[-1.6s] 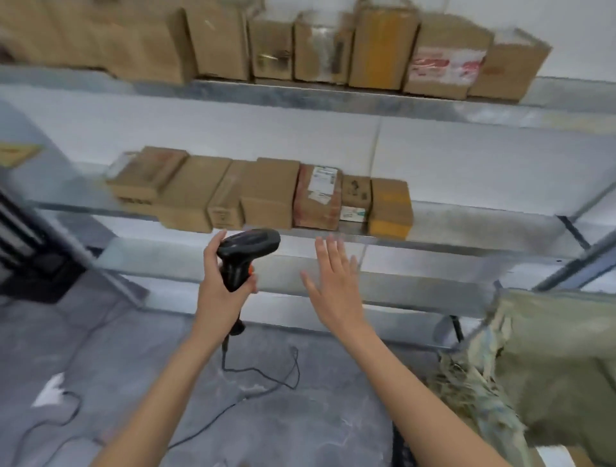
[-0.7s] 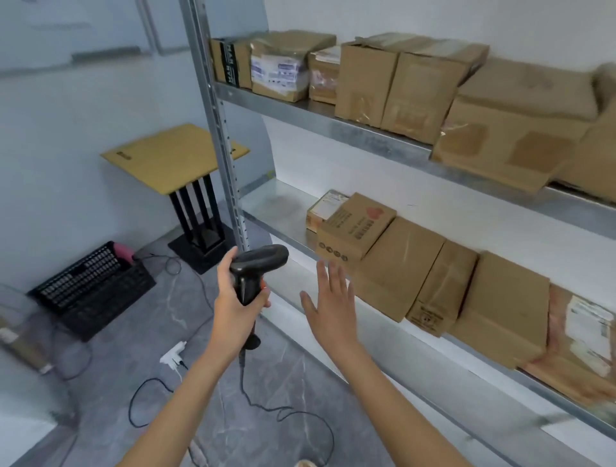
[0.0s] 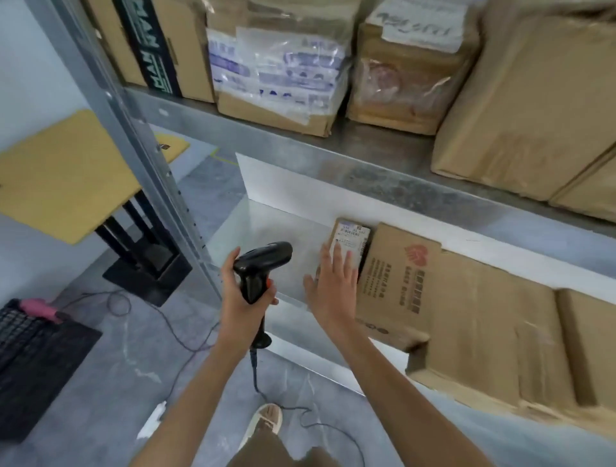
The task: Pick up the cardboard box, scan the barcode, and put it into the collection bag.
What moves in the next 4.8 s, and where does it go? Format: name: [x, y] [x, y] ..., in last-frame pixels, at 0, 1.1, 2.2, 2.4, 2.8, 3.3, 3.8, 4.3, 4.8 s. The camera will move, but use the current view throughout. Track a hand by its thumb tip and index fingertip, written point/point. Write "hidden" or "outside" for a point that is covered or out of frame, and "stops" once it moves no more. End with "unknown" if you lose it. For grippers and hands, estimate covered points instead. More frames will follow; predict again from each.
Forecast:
black handheld barcode scanner: [255, 275] [268, 253] [239, 251] [235, 252] [242, 257] [418, 313] outside outside outside
small cardboard box with white label and red-printed tape: [348, 245] [307, 258] [309, 253] [308, 254] [323, 265] [499, 389] outside outside hidden
left hand: [270, 287]/[243, 249] [285, 258]/[262, 238] [254, 268]/[230, 219] [250, 269]/[224, 219] [259, 274]/[233, 225] [425, 342]/[437, 278] outside outside unknown
right hand: [310, 271]/[330, 241] [294, 265]/[328, 247] [294, 265]/[329, 245] [292, 265]/[328, 245] [305, 276]/[345, 258] [480, 394]/[561, 412] outside outside unknown

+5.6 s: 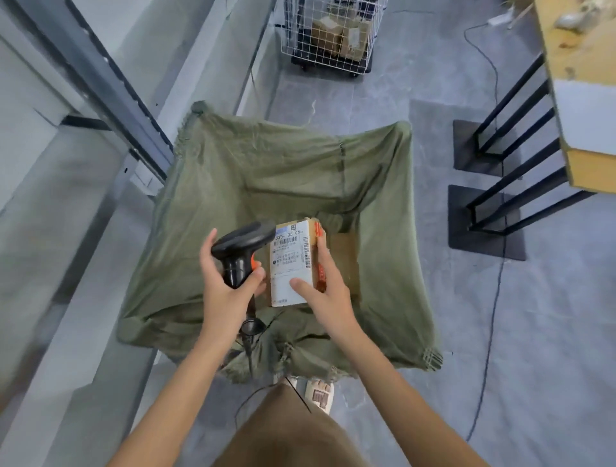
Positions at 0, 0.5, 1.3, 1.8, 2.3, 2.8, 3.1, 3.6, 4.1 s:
black handheld barcode scanner: [238, 260] [223, 236] [233, 236] [235, 234] [213, 221] outside hidden hidden hidden
small cardboard box with white label and red-printed tape: [295, 262] [301, 215] [315, 217] [315, 218] [315, 218] [315, 218] [315, 218] hidden hidden
left hand: [262, 270]/[220, 228] [241, 245]/[211, 211] [248, 247]/[222, 212] [248, 250]/[227, 208] [236, 229]/[194, 186] outside unknown
right hand: [292, 281]/[319, 236] [317, 230]/[287, 212] [315, 233]/[318, 216] [309, 233]/[315, 216] [264, 198]/[264, 167] [83, 453]/[19, 379] outside unknown

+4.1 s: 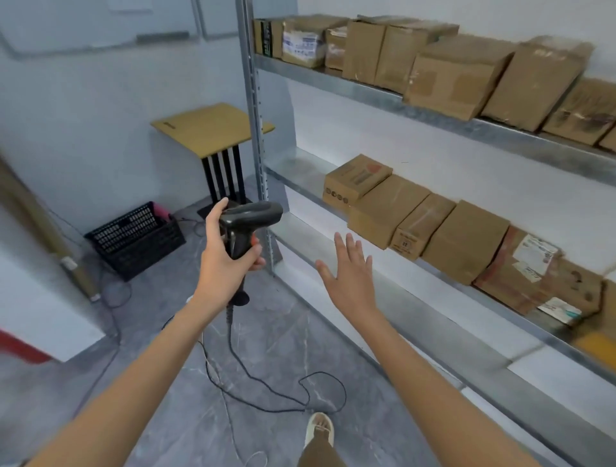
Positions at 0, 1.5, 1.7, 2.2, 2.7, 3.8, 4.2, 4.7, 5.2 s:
black handheld barcode scanner: [240, 234] [316, 159] [315, 162] [302, 151] [304, 155] [295, 140] [297, 142] [296, 137] [321, 136]
medium cardboard box with red heart logo: [355, 181] [357, 176] [356, 177] [333, 167] [339, 166] [331, 160] [334, 160] [334, 156] [357, 159]
left hand: [255, 247]/[228, 200] [322, 163]/[317, 149] [320, 168]/[315, 154] [310, 153]/[301, 145] [312, 158]/[304, 148] [300, 152]/[296, 123] [302, 155]/[299, 125] [302, 150]/[297, 120] [325, 148]/[324, 118]
right hand: [320, 258]/[339, 232] [331, 171]/[362, 169] [333, 172]/[361, 170] [334, 165]/[348, 170] [324, 157]/[350, 156] [325, 164]/[347, 157] [326, 164]/[349, 159] [329, 159]/[352, 157] [360, 161]/[383, 169]

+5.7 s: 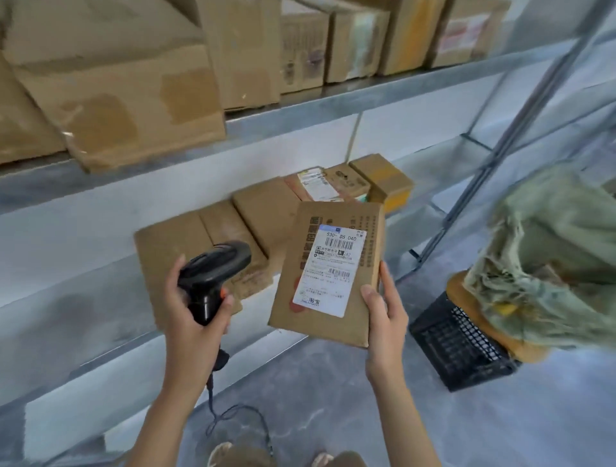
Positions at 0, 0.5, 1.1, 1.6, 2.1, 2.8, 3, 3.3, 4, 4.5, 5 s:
black handheld barcode scanner: [207, 287] [400, 259] [488, 198] [554, 171] [573, 190] [556, 213] [559, 213] [559, 202] [568, 142] [497, 169] [390, 277]
medium cardboard box with red heart logo: [328, 272] [531, 293] [536, 239] [615, 205] [590, 230] [549, 263] [550, 262] [561, 254] [561, 254] [561, 254] hidden
left hand: [227, 298]/[188, 259] [404, 277]/[406, 230] [488, 216]/[501, 174] [550, 187]/[568, 149] [575, 201]/[578, 174] [553, 224]/[562, 200] [558, 223]/[564, 199] [560, 213]/[565, 188] [572, 153]/[572, 122] [503, 175]/[487, 143] [390, 271]/[375, 247]
right hand: [362, 287]/[380, 259] [522, 316]/[556, 303] [531, 264]/[560, 263] outside [581, 238]/[592, 247] [514, 265]/[541, 268] [516, 264]/[539, 267] [540, 249]/[560, 252] [579, 158]/[600, 143] [518, 163]/[517, 134] [389, 248]/[371, 208]

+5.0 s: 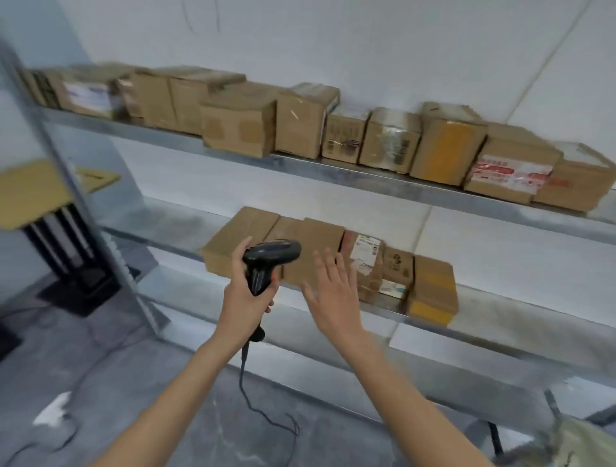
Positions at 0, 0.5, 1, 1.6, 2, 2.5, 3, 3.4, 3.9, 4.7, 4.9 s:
black handheld barcode scanner: [262, 271] [159, 259] [180, 239] [188, 222] [182, 223] [173, 228] [183, 223] [183, 222] [170, 214] [162, 210] [161, 213]
long cardboard box with handwritten 7786 label: [236, 238] [236, 238] [236, 238] [236, 238] [241, 237] [216, 232] [220, 228] [235, 233] [214, 217] [206, 230] [203, 227]
left hand: [275, 278]/[254, 236] [175, 267]/[147, 231] [192, 245]/[169, 218] [195, 226]/[184, 208] [190, 229]/[178, 211] [181, 232]/[169, 219] [192, 226]/[184, 213] [191, 226]/[183, 213] [179, 222]/[169, 200] [156, 224]/[162, 194] [154, 227]/[161, 197]
right hand: [304, 277]/[318, 247] [221, 272]/[238, 251] [227, 253]/[242, 233] [216, 235]/[240, 226] [205, 235]/[243, 228] [192, 227]/[225, 224] [200, 225]/[219, 210] [219, 225]/[240, 217] [207, 222]/[216, 203] [211, 228]/[213, 208] [210, 225]/[210, 204]

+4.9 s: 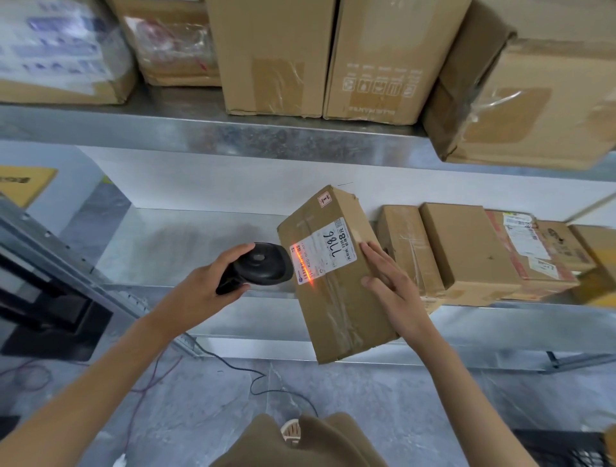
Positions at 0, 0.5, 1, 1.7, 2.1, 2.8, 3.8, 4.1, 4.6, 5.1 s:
black handheld barcode scanner: [255, 267] [255, 269] [258, 261] [509, 307] outside outside outside outside outside outside
long cardboard box with handwritten 7786 label: [338, 274] [339, 280] [346, 286] outside outside outside outside outside outside outside
left hand: [245, 290]/[252, 243] [243, 289]/[255, 248] [259, 286]/[258, 233] [508, 321]/[516, 272] outside outside outside outside outside outside
right hand: [365, 276]/[361, 243] [365, 283]/[361, 250] [373, 290]/[372, 257] outside outside outside outside outside outside outside

